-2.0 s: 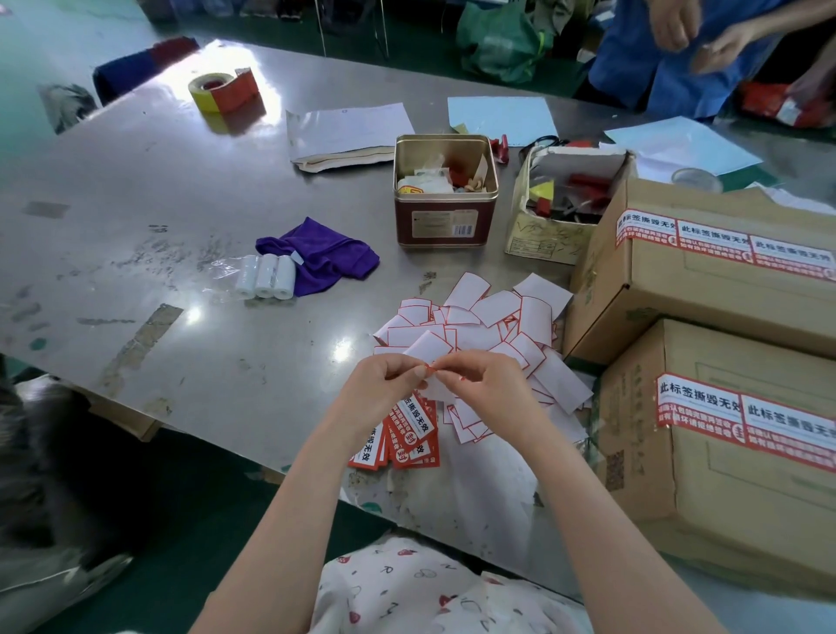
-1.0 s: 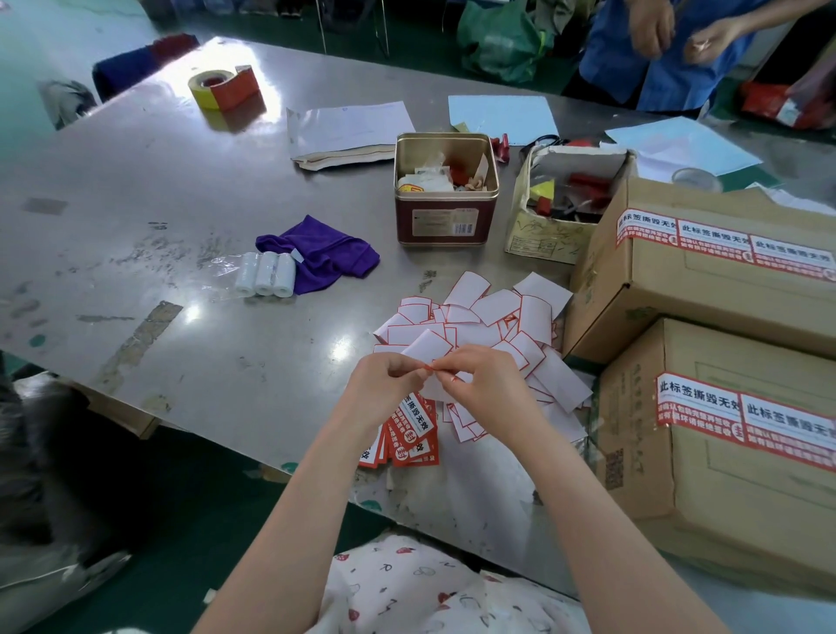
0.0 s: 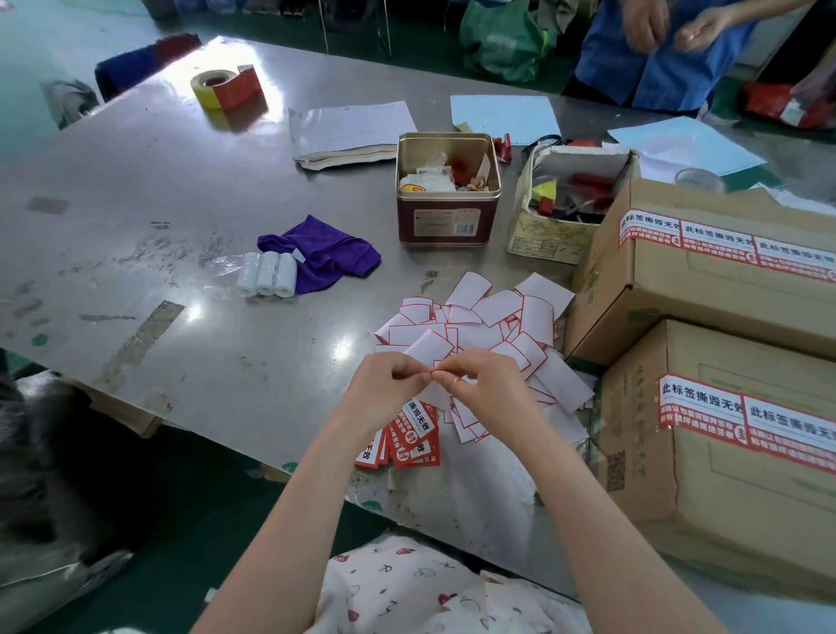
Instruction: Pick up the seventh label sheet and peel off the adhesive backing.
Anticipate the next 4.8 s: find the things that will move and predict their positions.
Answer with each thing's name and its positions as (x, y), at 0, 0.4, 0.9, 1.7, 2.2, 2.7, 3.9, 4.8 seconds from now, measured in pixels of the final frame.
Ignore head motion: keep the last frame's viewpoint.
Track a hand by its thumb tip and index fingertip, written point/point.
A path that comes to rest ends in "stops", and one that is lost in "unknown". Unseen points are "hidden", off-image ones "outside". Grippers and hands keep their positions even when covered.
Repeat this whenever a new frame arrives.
red and white printed label sticker: (432, 383) (436, 379) (442, 363) (448, 371) (447, 389) (444, 389) (455, 360) (494, 332)
white label backing paper: hidden hidden (435, 361) (428, 374) (417, 382) (412, 383) (405, 373) (417, 341)
left hand: (430, 367)/(436, 368) (433, 364)/(439, 364) (435, 351)/(437, 361) (413, 373)/(426, 370) (409, 372)/(420, 373) (397, 375)/(414, 375) (372, 370)/(387, 363) (408, 358)/(397, 341)
right hand: (434, 369)/(431, 363) (439, 363)/(433, 363) (450, 349)/(437, 361) (449, 352)/(438, 363) (454, 348)/(446, 354) (448, 358)/(461, 349) (471, 359)/(469, 321) (490, 350)/(516, 317)

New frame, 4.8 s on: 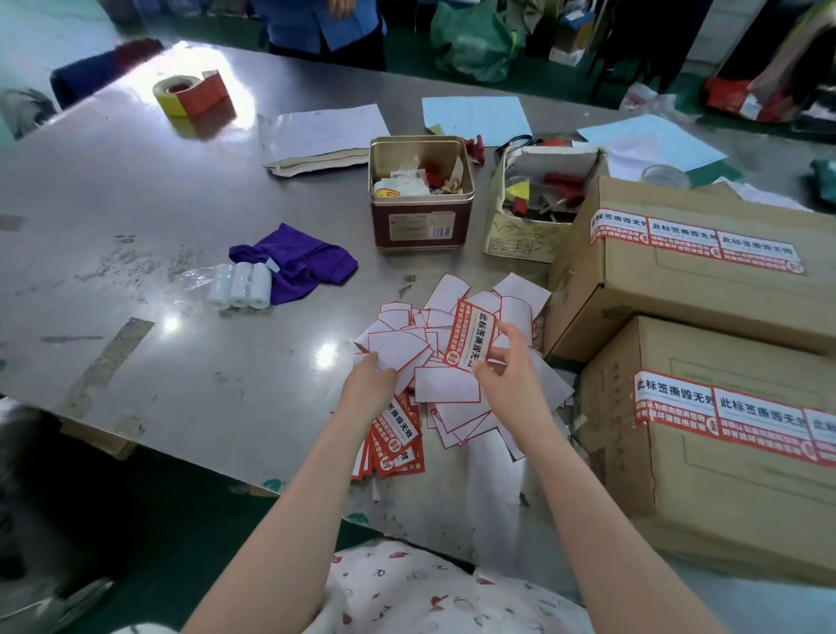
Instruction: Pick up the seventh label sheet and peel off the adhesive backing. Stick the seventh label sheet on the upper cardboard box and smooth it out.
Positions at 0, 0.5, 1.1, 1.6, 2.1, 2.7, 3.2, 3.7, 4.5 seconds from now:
red and white printed label sticker: (472, 336) (442, 367) (437, 349) (446, 351) (449, 345) (545, 312) (748, 289) outside outside
left hand: (388, 366)/(376, 349) (428, 343)/(426, 329) (404, 327)/(408, 330) (406, 334)/(424, 341) (417, 329)/(426, 338) (503, 294)/(502, 303) (697, 255)/(685, 291) outside/(818, 275) (778, 249)/(773, 237)
right hand: (468, 354)/(493, 320) (455, 376)/(456, 343) (463, 354)/(479, 325) (477, 340)/(471, 348) (478, 336)/(475, 346) (590, 298)/(581, 317) (818, 279)/(787, 306) outside outside

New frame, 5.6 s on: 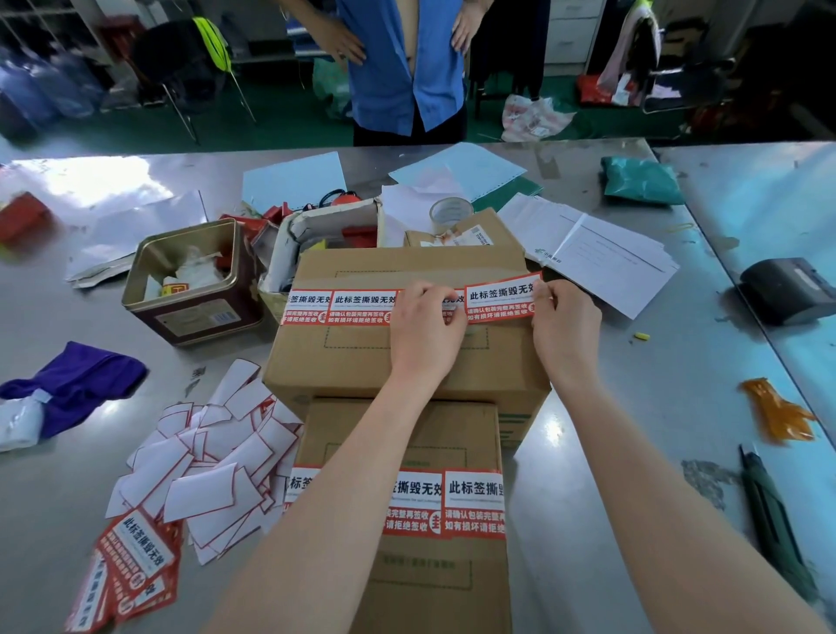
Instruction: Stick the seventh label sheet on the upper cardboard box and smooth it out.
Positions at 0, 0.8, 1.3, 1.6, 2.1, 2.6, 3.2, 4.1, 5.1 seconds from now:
left hand: (459, 300)/(453, 292) (461, 302)/(456, 286) (477, 319)/(471, 307) (497, 321)/(475, 284) (507, 344)/(487, 292) (512, 359)/(507, 308) (533, 354)/(527, 301) (538, 349)/(528, 295) (495, 305)/(499, 296)

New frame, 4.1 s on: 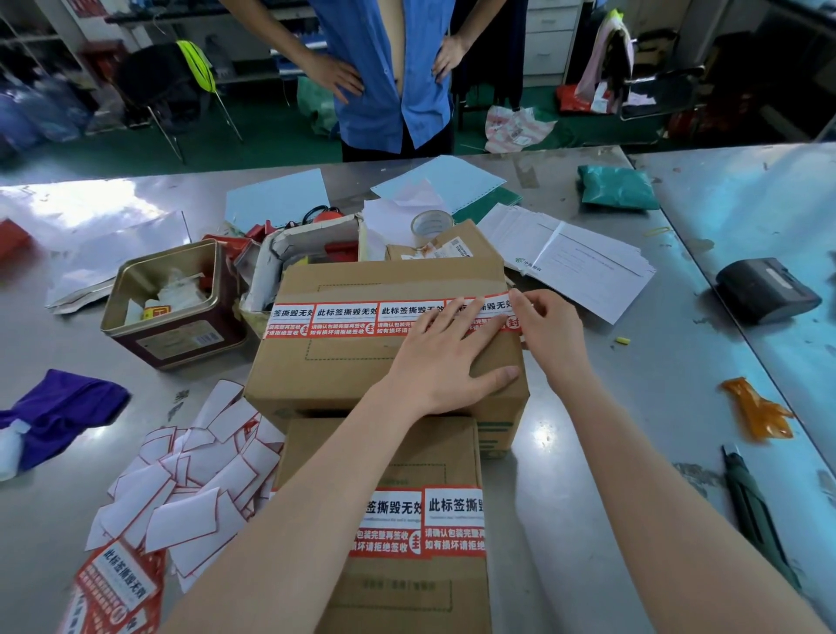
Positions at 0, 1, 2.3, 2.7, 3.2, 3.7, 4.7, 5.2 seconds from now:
left hand: (513, 360)/(503, 307) (470, 317)/(475, 308) (456, 316)/(460, 307) (455, 316)/(461, 306) (453, 312)/(457, 300) (440, 324)/(440, 299) (310, 319)/(290, 307) (276, 347)/(267, 322)
right hand: (515, 286)/(509, 299) (514, 290)/(509, 315) (520, 306)/(515, 312) (524, 313)/(510, 294) (516, 310)/(497, 310) (513, 320)/(494, 314) (495, 323)/(489, 321) (498, 339)/(489, 328)

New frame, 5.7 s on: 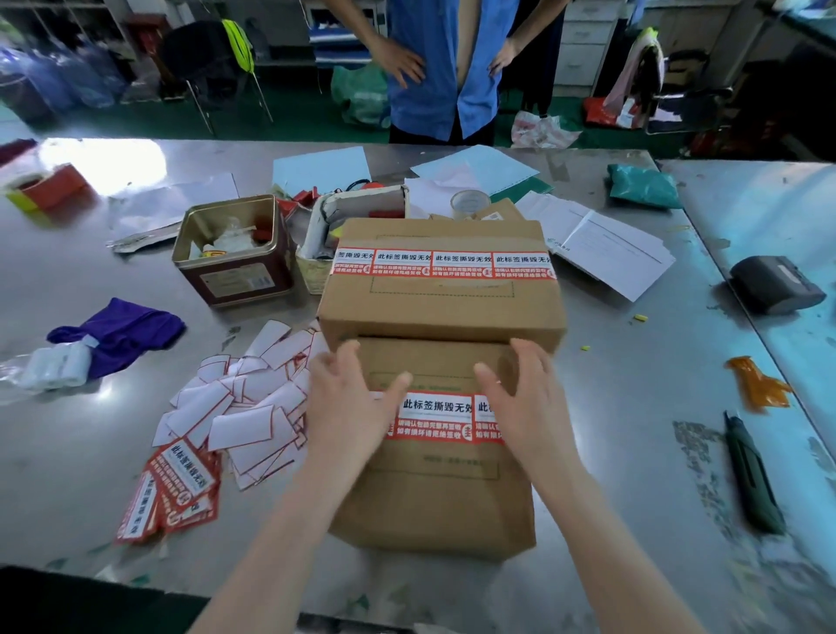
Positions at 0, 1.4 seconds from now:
left hand: (404, 372)/(353, 339) (343, 412)/(340, 422)
right hand: (483, 365)/(511, 339) (509, 431)/(495, 430)

